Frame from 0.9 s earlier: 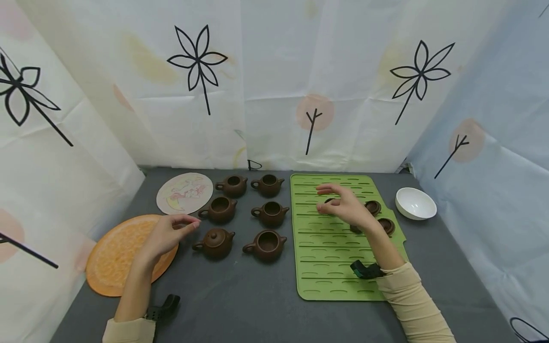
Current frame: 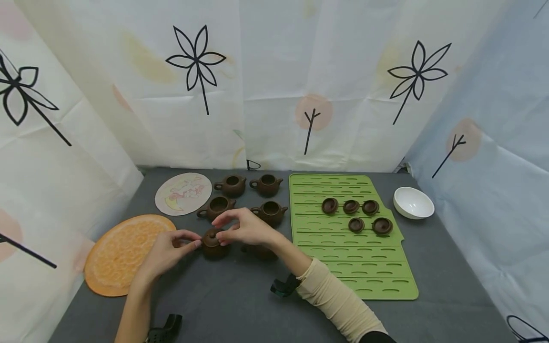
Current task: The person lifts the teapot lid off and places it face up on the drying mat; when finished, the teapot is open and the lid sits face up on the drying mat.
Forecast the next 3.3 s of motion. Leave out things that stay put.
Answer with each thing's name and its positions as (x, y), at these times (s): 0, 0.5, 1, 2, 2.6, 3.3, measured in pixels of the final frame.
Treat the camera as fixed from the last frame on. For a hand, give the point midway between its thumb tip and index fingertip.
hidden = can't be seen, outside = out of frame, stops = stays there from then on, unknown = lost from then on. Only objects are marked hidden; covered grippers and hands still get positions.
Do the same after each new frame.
brown clay teapot lid: (214, 237) (213, 238) (213, 235) (283, 206) (319, 211) (334, 225)
right hand: (214, 232) (208, 237) (211, 233) (281, 200) (317, 209) (334, 221)

